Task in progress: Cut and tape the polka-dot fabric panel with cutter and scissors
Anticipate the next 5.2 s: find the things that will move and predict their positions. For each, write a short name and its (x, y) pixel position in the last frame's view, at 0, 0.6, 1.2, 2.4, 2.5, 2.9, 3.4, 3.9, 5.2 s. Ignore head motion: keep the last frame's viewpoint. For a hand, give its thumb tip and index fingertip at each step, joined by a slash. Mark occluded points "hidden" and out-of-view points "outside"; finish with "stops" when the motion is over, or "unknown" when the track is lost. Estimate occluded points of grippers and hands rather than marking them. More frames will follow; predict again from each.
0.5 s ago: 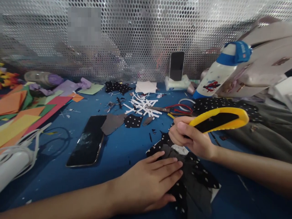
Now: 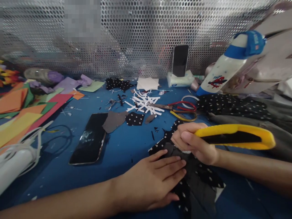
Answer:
yellow utility knife: (224, 136) (222, 121) (214, 119) (208, 103) (211, 102) (197, 102) (187, 105) (190, 99) (193, 100)
left hand: (178, 200)/(187, 173) (179, 196)/(188, 174) (178, 196)/(187, 173) (178, 195)/(187, 174) (179, 196)/(186, 173) (175, 182)/(183, 166) (168, 163)/(172, 149) stops
right hand: (182, 135)/(195, 147) (189, 118)/(199, 134) (185, 117)/(192, 132) (190, 96)/(194, 116) (192, 96)/(196, 116) (178, 101)/(189, 114) (174, 100)/(183, 112) (176, 97)/(184, 109) (179, 96)/(187, 109)

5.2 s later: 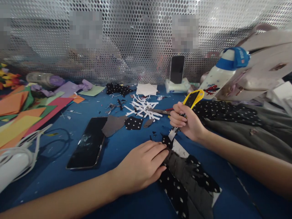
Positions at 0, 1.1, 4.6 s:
yellow utility knife: (189, 106) (198, 118) (229, 121)
right hand: (176, 102)/(184, 114) (180, 120)/(191, 132) (208, 111)/(213, 126)

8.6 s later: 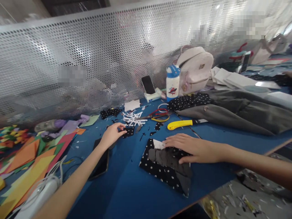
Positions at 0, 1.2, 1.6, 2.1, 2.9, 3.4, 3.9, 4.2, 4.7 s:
yellow utility knife: (185, 123) (185, 123) (185, 123) (185, 123) (185, 123) (185, 123) (185, 123) (185, 123) (161, 114)
small polka-dot fabric patch: (128, 131) (147, 141) (153, 149) (154, 148) (157, 149) (154, 148) hidden hidden hidden
left hand: (127, 130)/(124, 129) (144, 141)/(144, 133) (150, 150)/(151, 143) (149, 149)/(151, 140) (159, 171)/(157, 149) (166, 186)/(162, 153) (160, 179)/(157, 149) (153, 166)/(158, 150) (152, 159)/(153, 153)
right hand: (181, 165)/(163, 147) (151, 139)/(154, 141) (158, 147)/(160, 147) (159, 147)/(162, 147) (159, 146)/(163, 146) (154, 139)/(162, 143) (169, 126)/(171, 127) (186, 131)/(182, 124) (160, 123)/(158, 116)

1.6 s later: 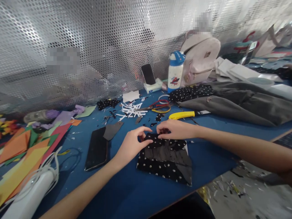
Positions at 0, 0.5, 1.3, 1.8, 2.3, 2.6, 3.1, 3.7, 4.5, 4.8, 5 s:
yellow utility knife: (187, 114) (187, 114) (187, 114) (187, 114) (187, 114) (187, 114) (163, 103) (163, 110) (174, 114) (176, 114) (179, 116)
left hand: (151, 140)/(152, 134) (150, 139)/(152, 131) (161, 160)/(158, 140) (168, 175)/(164, 144) (162, 168)/(159, 140) (155, 156)/(159, 140) (153, 149)/(154, 143) (153, 141)/(156, 143) (152, 141)/(154, 142) (154, 145)/(156, 144) (153, 145)/(156, 146)
right hand: (159, 138)/(162, 138) (160, 138)/(163, 137) (160, 137)/(164, 136) (156, 130)/(164, 134) (172, 116)/(174, 118) (188, 122)/(184, 115) (163, 112)/(160, 105) (155, 122)/(154, 123) (157, 134)/(155, 132) (158, 135)/(155, 134) (158, 137)/(156, 136)

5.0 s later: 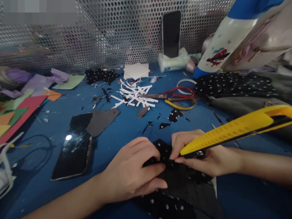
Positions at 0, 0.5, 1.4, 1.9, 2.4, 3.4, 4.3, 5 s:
yellow utility knife: (226, 133) (218, 128) (214, 125) (219, 126) (214, 122) (210, 110) (198, 106) (203, 105)
left hand: (169, 189)/(166, 169) (171, 186)/(169, 167) (170, 185)/(171, 167) (170, 187)/(171, 167) (170, 184)/(172, 165) (170, 183)/(172, 167) (175, 202)/(177, 171) (173, 201)/(178, 173)
right hand: (177, 163)/(174, 163) (177, 164)/(176, 161) (176, 160)/(178, 158) (177, 163)/(180, 163) (179, 161)/(181, 160) (180, 144)/(183, 144) (174, 138)/(177, 136) (175, 137)/(178, 134)

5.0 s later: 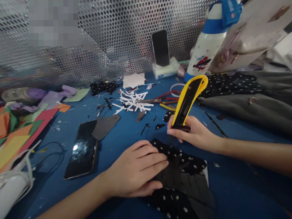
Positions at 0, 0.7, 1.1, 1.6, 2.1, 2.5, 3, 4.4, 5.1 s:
yellow utility knife: (185, 105) (189, 118) (205, 127) (176, 127) (166, 153) (142, 166) (113, 157) (141, 127) (148, 122)
left hand: (165, 187)/(171, 166) (154, 173)/(160, 159) (161, 181)/(163, 163) (149, 163)/(154, 132) unknown
right hand: (166, 134)/(169, 132) (167, 152)/(169, 149) (168, 157)/(169, 155) (162, 156)/(164, 152) (159, 164)/(162, 152) (119, 202)/(149, 180) (108, 189)/(143, 166) (124, 147)/(147, 148) (125, 136)/(151, 141)

